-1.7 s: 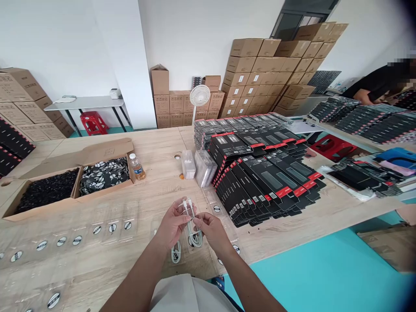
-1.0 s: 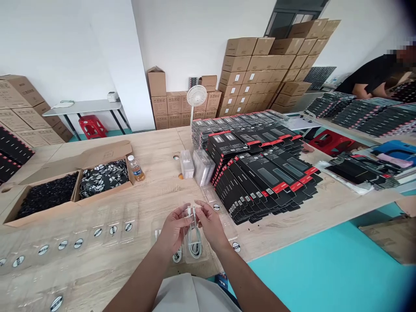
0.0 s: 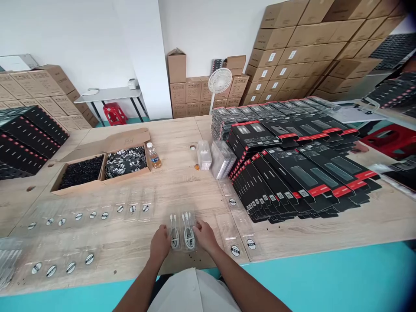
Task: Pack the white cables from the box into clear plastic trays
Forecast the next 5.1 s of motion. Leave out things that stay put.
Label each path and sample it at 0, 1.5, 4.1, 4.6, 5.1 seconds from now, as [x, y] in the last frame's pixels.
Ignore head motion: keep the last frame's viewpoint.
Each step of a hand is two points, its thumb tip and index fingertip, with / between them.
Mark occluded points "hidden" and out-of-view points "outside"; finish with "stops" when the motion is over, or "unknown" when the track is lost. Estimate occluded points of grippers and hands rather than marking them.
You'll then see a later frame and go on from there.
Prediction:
coiled white cable: [188, 234] [113, 243] hidden hidden hidden
coiled white cable: [174, 235] [87, 251] hidden hidden hidden
clear plastic tray: [188, 232] [113, 240] hidden hidden hidden
clear plastic tray: [174, 233] [85, 250] hidden hidden hidden
left hand: [168, 235]/[167, 227] [111, 240]/[113, 230] unknown
right hand: [194, 226]/[194, 221] [118, 238]/[127, 226] outside unknown

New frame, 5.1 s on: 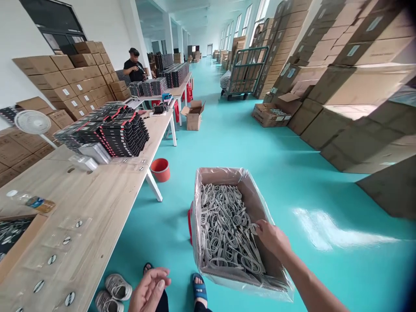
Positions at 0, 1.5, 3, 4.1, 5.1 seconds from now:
coiled white cable: [253, 229] [93, 158] [62, 185] [84, 185] [75, 192]
clear plastic tray: [75, 224] [75, 224] [75, 224] [81, 202] [84, 198]
right hand: [258, 226]/[255, 225] [94, 146]/[94, 153] [53, 175]/[55, 177] [76, 191]/[82, 189] [62, 191]/[71, 195]

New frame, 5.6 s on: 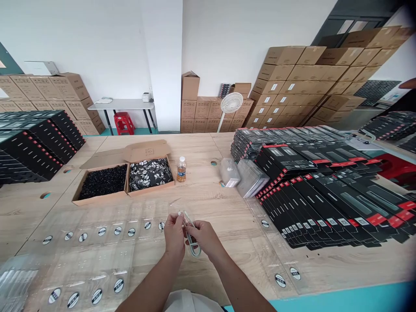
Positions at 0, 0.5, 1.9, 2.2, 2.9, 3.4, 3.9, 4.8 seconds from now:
coiled white cable: [192, 237] [190, 229] [189, 229] [187, 228] [188, 229] [190, 248] [189, 246] [195, 234]
clear plastic tray: [190, 235] [188, 228] [188, 229] [186, 228] [187, 228] [189, 245] [188, 243] [195, 230]
left hand: [184, 211]/[181, 219] [180, 209]/[177, 213] [186, 207]/[183, 209] [184, 207]/[182, 208] [179, 206]/[178, 209] [192, 217]/[187, 220] [188, 214]/[185, 217] [199, 240]/[193, 215]
right hand: [186, 226]/[187, 232] [185, 221]/[185, 224] [194, 227]/[189, 223] [195, 234]/[187, 225] [198, 233]/[198, 224] [191, 235]/[191, 226] [189, 232]/[187, 225] [194, 229]/[196, 227]

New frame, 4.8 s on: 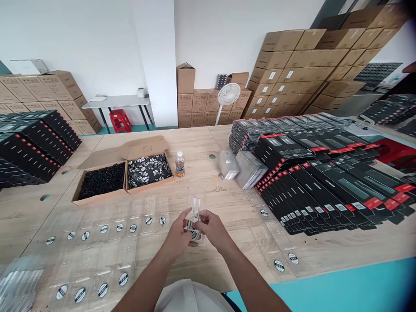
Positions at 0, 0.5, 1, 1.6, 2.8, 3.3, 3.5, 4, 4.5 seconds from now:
coiled white cable: [194, 227] [192, 231] [189, 242] [189, 246] [191, 239] stops
clear plastic tray: [194, 223] [192, 227] [189, 240] [189, 243] [190, 235] stops
left hand: [198, 233]/[192, 209] [194, 216]/[190, 206] [193, 214]/[193, 210] [190, 215]/[189, 211] [197, 277]/[194, 276] [184, 266]/[191, 253] [188, 285]/[194, 273] outside unknown
right hand: [194, 222]/[195, 220] [194, 228]/[197, 224] [191, 239]/[190, 232] [189, 239]/[191, 236] unknown

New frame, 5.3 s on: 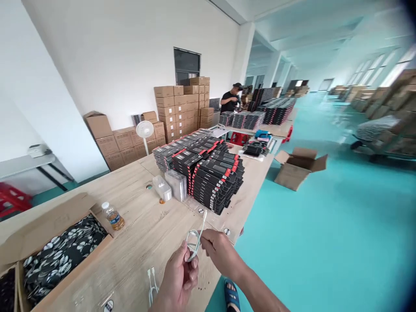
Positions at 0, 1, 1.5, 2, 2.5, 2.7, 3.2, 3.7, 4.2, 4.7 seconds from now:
coiled white cable: [194, 242] [198, 218] [198, 228] [197, 237] [195, 231] [195, 232] [190, 226] [193, 238] [189, 240] [182, 237]
clear plastic tray: hidden hidden [213, 248] [194, 243] [192, 234] [191, 234] [189, 239] [190, 240] [188, 243] [182, 241]
left hand: [186, 238]/[186, 257] [193, 219]/[197, 232] [194, 249]/[195, 253] [181, 229]/[172, 229] [175, 220]/[175, 216] [175, 221]/[178, 217] [177, 219]/[179, 224] [178, 227]/[176, 224] [174, 221]/[173, 228] [170, 220]/[168, 224]
right hand: [203, 234]/[200, 245] [194, 209]/[187, 208] [223, 251]/[219, 246] [195, 238]/[197, 242] [185, 219]/[186, 230] [184, 224]/[186, 235] [186, 226]/[190, 231] [182, 229]/[184, 234] [177, 230]/[182, 238] [177, 234]/[180, 237]

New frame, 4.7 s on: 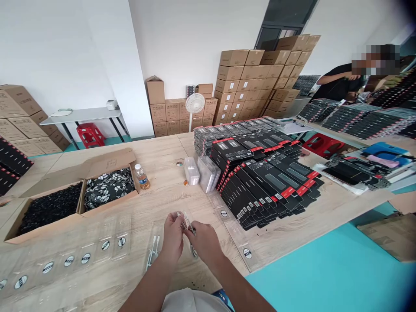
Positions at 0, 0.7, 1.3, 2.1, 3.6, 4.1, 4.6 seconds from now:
coiled white cable: [191, 237] [200, 239] [201, 248] [197, 237] [197, 243] [185, 252] [154, 253]
clear plastic tray: [190, 237] [199, 236] [199, 244] [196, 237] [196, 239] [185, 247] [154, 251]
left hand: [184, 213]/[181, 215] [191, 218]/[187, 207] [199, 223]/[196, 222] [186, 214]/[184, 217] [201, 236]/[188, 209] [183, 240]/[175, 218] [149, 259]/[146, 242]
right hand: [187, 229]/[189, 233] [201, 221]/[199, 230] [199, 231]/[205, 243] [205, 239]/[198, 229] [198, 238]/[193, 221] [188, 247]/[186, 238] [159, 255]/[159, 246]

